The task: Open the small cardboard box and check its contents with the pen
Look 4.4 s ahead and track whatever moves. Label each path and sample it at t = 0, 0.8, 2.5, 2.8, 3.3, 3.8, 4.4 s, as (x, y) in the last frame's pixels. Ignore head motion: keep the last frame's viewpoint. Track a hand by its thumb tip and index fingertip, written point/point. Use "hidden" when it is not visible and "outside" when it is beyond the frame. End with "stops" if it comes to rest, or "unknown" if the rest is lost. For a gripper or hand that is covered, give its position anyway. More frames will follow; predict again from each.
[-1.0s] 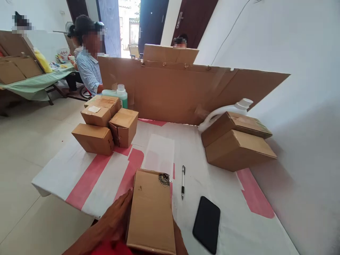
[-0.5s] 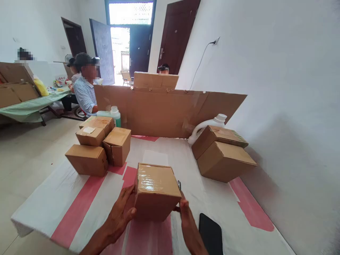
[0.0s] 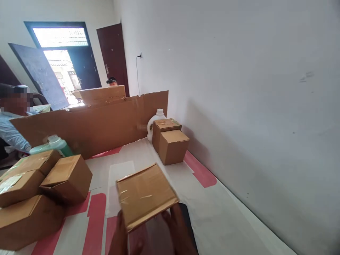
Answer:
taped cardboard box with a dark damaged corner: (147, 197) (186, 162) (182, 163) stops
flat cardboard box with a dark ring mark: (28, 222) (28, 222) (113, 209) (129, 206) (109, 207) (109, 208) (120, 185)
left hand: (145, 232)/(134, 201) (181, 184)/(163, 155) outside (74, 254)/(76, 234) (79, 250)/(75, 225) (63, 236)/(67, 213) (88, 201)/(89, 187)
right hand: (169, 201)/(169, 184) (194, 174)/(198, 170) unknown

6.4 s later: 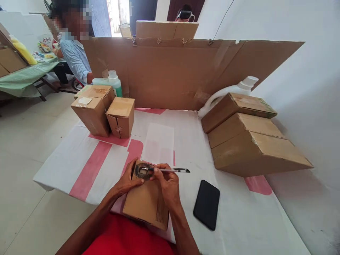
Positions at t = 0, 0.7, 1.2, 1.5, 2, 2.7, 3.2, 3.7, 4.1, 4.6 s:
flat cardboard box with a dark ring mark: (147, 197) (147, 192) (147, 193) (146, 192) (144, 193) (153, 186) (152, 185) (152, 185) (150, 183) (153, 180)
black and clear pen: (166, 170) (188, 148) (185, 162) stops
black smartphone: (207, 205) (207, 205) (207, 205) (207, 199) (201, 193) (154, 169) (154, 169) (157, 170) (166, 172) (197, 194)
left hand: (144, 180)/(138, 158) (144, 178)/(136, 158) (145, 176)/(138, 159) (145, 176)/(138, 159) (139, 177)/(132, 160) (147, 168)/(145, 153) (143, 166)/(143, 154) (144, 168)/(144, 154) (145, 169)/(144, 154) (145, 166)/(144, 155)
right hand: (156, 167)/(156, 168) (178, 149)/(177, 154) (187, 171)/(191, 171) (201, 201)/(215, 210) (200, 195)/(201, 192) (164, 165)/(149, 162) (162, 166)/(150, 161) (165, 167)/(153, 162) (176, 169)/(162, 163) (209, 192)/(203, 196)

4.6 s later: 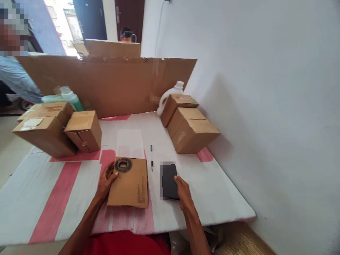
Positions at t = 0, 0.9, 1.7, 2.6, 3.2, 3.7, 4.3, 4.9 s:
flat cardboard box with a dark ring mark: (129, 183) (166, 182) (212, 151) (206, 150) stops
small cardboard box with a torn corner hole: (84, 131) (84, 131) (84, 131) (101, 141) (127, 168) (130, 171) (119, 160) (125, 206)
left hand: (119, 172)/(117, 163) (145, 203)/(144, 173) (198, 163)/(195, 151) (97, 154)/(92, 143) (108, 159)/(106, 148) (102, 155)/(108, 163) (101, 166)/(107, 166) (122, 180)/(121, 168)
right hand: (174, 175)/(173, 180) (192, 189)/(187, 183) (236, 146)/(226, 148) (116, 136)/(107, 141) (146, 160)/(136, 161) (149, 166)/(142, 168) (140, 149)/(132, 149) (137, 180)/(132, 165)

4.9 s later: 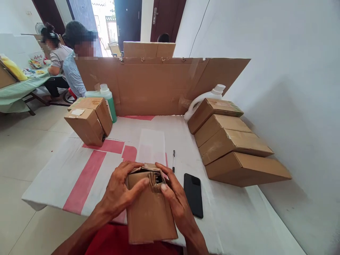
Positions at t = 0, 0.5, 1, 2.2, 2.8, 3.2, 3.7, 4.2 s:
small cardboard box with a torn corner hole: (150, 204) (153, 202) (158, 194) (153, 184) (155, 189) (156, 189) (154, 195) (154, 198)
black and clear pen: (174, 161) (174, 161) (174, 161) (198, 175) (199, 178) (203, 176) (189, 151) (178, 166)
left hand: (147, 177)/(146, 166) (147, 186)/(153, 176) (154, 175)/(157, 168) (167, 192)/(156, 159) (167, 196)/(157, 165) (170, 201)/(158, 164) (159, 189)/(155, 163) (159, 192)/(155, 165)
right hand: (162, 182)/(157, 165) (157, 194)/(156, 172) (172, 176)/(163, 162) (179, 168)/(177, 161) (172, 173)/(170, 174) (177, 174)/(175, 182) (176, 158)/(176, 164) (181, 179)/(189, 181)

